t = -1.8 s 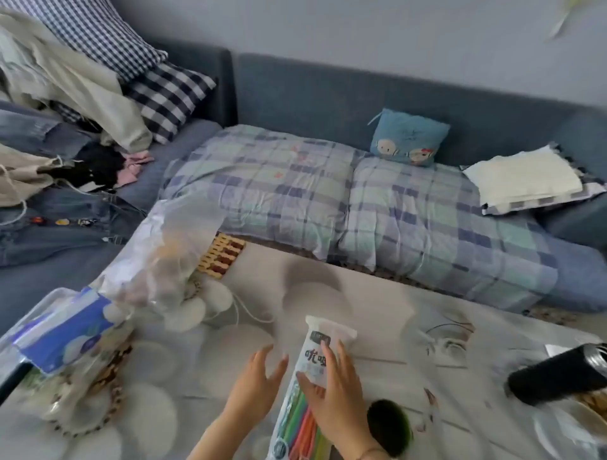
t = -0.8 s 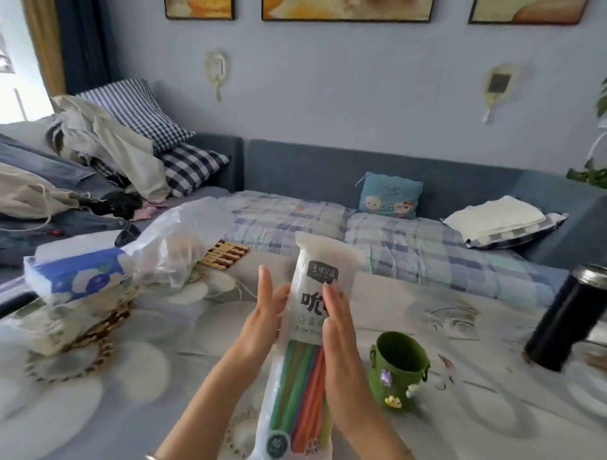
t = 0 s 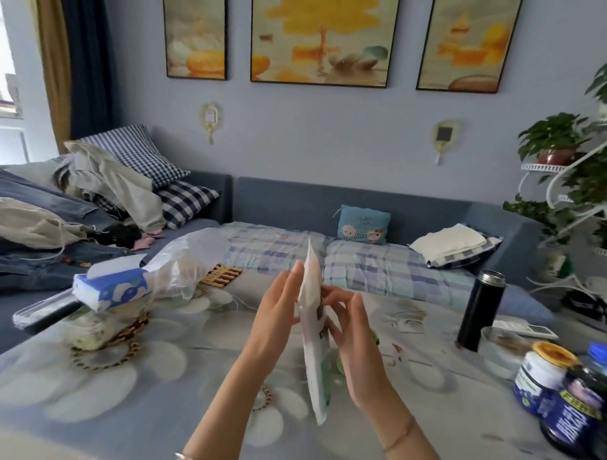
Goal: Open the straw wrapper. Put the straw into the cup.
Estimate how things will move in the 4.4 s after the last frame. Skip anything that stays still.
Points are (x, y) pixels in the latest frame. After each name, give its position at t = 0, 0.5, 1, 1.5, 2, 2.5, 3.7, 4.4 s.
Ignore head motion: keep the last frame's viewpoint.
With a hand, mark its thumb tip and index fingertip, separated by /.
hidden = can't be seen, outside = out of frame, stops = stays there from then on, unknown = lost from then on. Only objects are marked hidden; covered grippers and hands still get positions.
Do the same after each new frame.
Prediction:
plastic straw package: (315, 332) (308, 310) (331, 322) (328, 313) (303, 324) (268, 322) (239, 338) (238, 346)
left hand: (299, 264)/(316, 281) (308, 294)/(314, 311) (337, 306)/(339, 324) (313, 301)/(316, 316) (275, 298)/(321, 327) (292, 313)/(304, 313) (277, 318)/(282, 317) (275, 323)/(275, 325)
right hand: (351, 295)/(317, 310) (320, 296)/(314, 314) (335, 314)/(332, 329) (352, 305)/(349, 321) (323, 324)/(320, 322) (333, 308)/(329, 303) (322, 321)/(318, 324) (350, 315)/(345, 326)

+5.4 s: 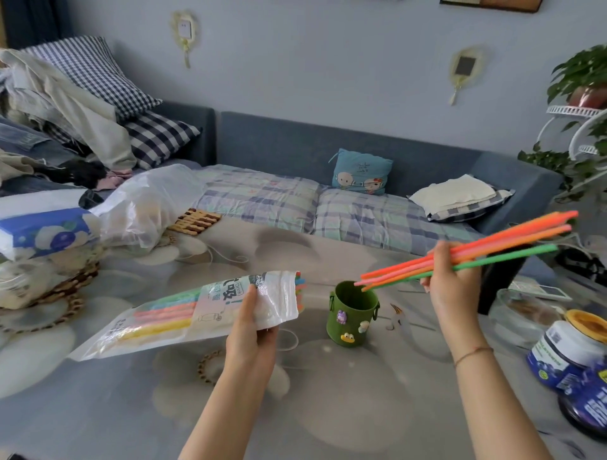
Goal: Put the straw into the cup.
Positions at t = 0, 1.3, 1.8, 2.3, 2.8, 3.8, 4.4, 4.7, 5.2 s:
plastic straw package: (194, 314) (211, 306) (225, 302) (225, 257) (224, 298) (224, 312) (215, 305) (222, 303) (217, 301)
bunch of orange and green straws: (469, 252) (385, 274) stops
bunch of green, yellow, pink and blue straws: hidden hidden hidden hidden (331, 317) (386, 318) (489, 263) (409, 262) (389, 270)
left hand: (260, 285)/(257, 284) (279, 287)/(286, 286) (261, 279)/(281, 273) (297, 298)/(287, 280) (268, 288)/(268, 278) (274, 298)/(268, 293) (265, 290)/(262, 287) (272, 286)/(267, 284) (266, 287)/(263, 281)
right hand: (441, 239)/(430, 254) (321, 297)/(329, 297) (309, 306)/(311, 319) (357, 305)/(322, 289) (339, 296)/(334, 300) (357, 287)/(350, 296) (446, 241)/(426, 262) (385, 255)/(381, 278) (363, 267)/(379, 274)

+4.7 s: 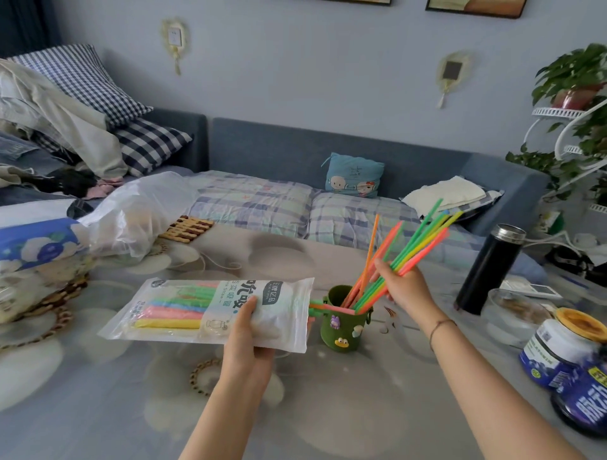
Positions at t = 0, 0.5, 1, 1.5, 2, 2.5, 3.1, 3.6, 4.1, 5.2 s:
bunch of green, yellow, pink and blue straws: (400, 266) (381, 273) (380, 274) (380, 274) (380, 274) (380, 274) (380, 274) hidden hidden hidden
bunch of green, orange and pink straws: (322, 308) (319, 307) (325, 315) (328, 313) (353, 315) (375, 315) (426, 246) (373, 266) hidden hidden
bunch of green and yellow straws: hidden hidden hidden hidden hidden hidden (314, 304) (311, 302) (319, 308) (427, 283)
right hand: (376, 258)/(373, 282) (355, 272)/(371, 278) (345, 294)/(332, 305) (370, 290)/(370, 300) (358, 293)/(352, 307) (365, 290)/(350, 304) (407, 230)/(390, 256) (355, 258)/(366, 278) (342, 276)/(337, 298) (447, 261)/(424, 277)

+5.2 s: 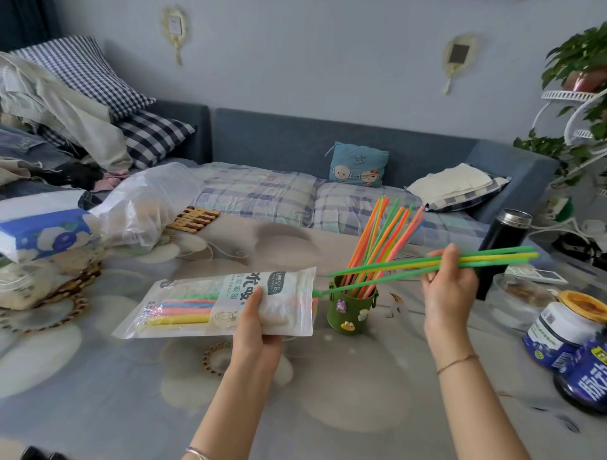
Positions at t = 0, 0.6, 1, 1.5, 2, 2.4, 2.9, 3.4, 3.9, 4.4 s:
plastic straw package: (220, 304) (221, 302) (221, 302) (228, 304) (217, 306) (211, 305) (219, 308) (227, 309) (214, 310) (234, 304)
bunch of green and yellow straws: (432, 266) (382, 256) (374, 258) hidden hidden hidden hidden hidden hidden hidden
bunch of purple, green, orange and pink straws: hidden hidden hidden hidden (327, 296) (350, 292) (367, 298) (415, 294) (475, 217) (402, 233)
left hand: (269, 285)/(265, 282) (267, 284)/(262, 279) (269, 284)/(264, 280) (277, 289)/(274, 287) (267, 286)/(262, 284) (261, 287)/(256, 285) (268, 289)/(260, 291) (279, 296)/(272, 298) (263, 292)/(258, 292) (283, 291)/(279, 292)
right hand: (452, 244)/(429, 260) (370, 241)/(384, 264) (362, 246)/(379, 247) (324, 284)/(321, 296) (347, 276)/(343, 293) (389, 272)/(381, 292) (359, 276)/(357, 291) (359, 274)/(354, 291) (439, 202)/(439, 221) (335, 244)/(333, 264)

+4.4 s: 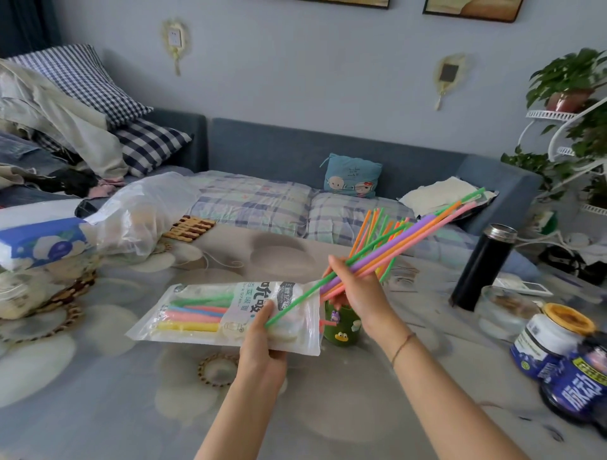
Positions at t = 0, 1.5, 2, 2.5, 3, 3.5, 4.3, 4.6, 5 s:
plastic straw package: (230, 314) (189, 322) (139, 327) (140, 310) (181, 295) (191, 287) (183, 284) (187, 278) (167, 280)
bunch of purple, green, orange and pink straws: (394, 247) (425, 262) (485, 199) (461, 194) (379, 242) (364, 254) (349, 261) stops
left hand: (279, 302)/(274, 303) (249, 305)/(237, 310) (211, 310)/(197, 325) (210, 302)/(192, 317) (242, 290)/(224, 303) (250, 282)/(233, 292) (244, 277)/(225, 290) (246, 273)/(227, 284) (232, 268)/(215, 281)
right hand: (330, 257)/(328, 276) (369, 253)/(365, 267) (400, 211)/(391, 229) (388, 215)/(388, 242) (349, 257)/(362, 267) (345, 252)/(363, 258) (362, 221)/(393, 178) (355, 218)/(366, 192) (395, 207)/(390, 203)

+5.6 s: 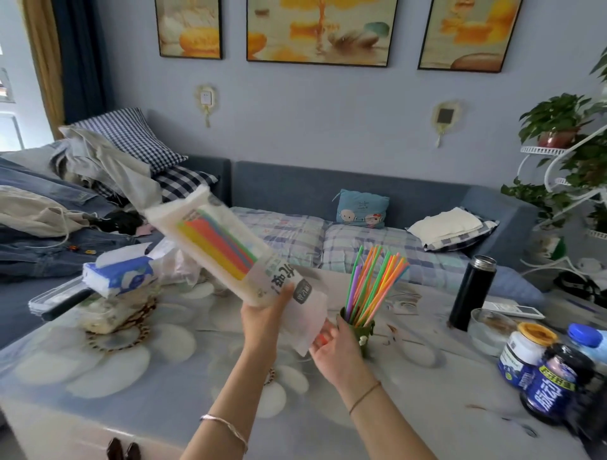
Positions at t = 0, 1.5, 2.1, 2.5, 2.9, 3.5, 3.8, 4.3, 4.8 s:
plastic straw package: (243, 263) (209, 322) (240, 316) (228, 334) (230, 329) (228, 322) (225, 320) (216, 319) (223, 326)
bunch of green and coral straws: hidden (331, 299) (386, 290) (421, 266) (375, 284) (364, 289) hidden hidden hidden
bunch of blue and coral straws: hidden hidden (336, 328) (318, 330) (318, 328) (316, 323) (318, 321) (323, 320) (328, 310)
left hand: (291, 286)/(277, 282) (258, 299)/(249, 314) (287, 304)/(274, 317) (271, 317)/(259, 332) (271, 313)/(259, 327) (270, 306)/(258, 316) (270, 303)/(261, 312) (269, 302)/(259, 312) (270, 305)/(261, 320)
right hand: (333, 316)/(315, 314) (387, 272)/(380, 281) (345, 284)/(339, 297) (388, 257)/(382, 276) (357, 280)/(369, 296) (360, 261)/(372, 250) (364, 261)/(367, 254) (310, 310)/(320, 317) (334, 295)/(329, 307)

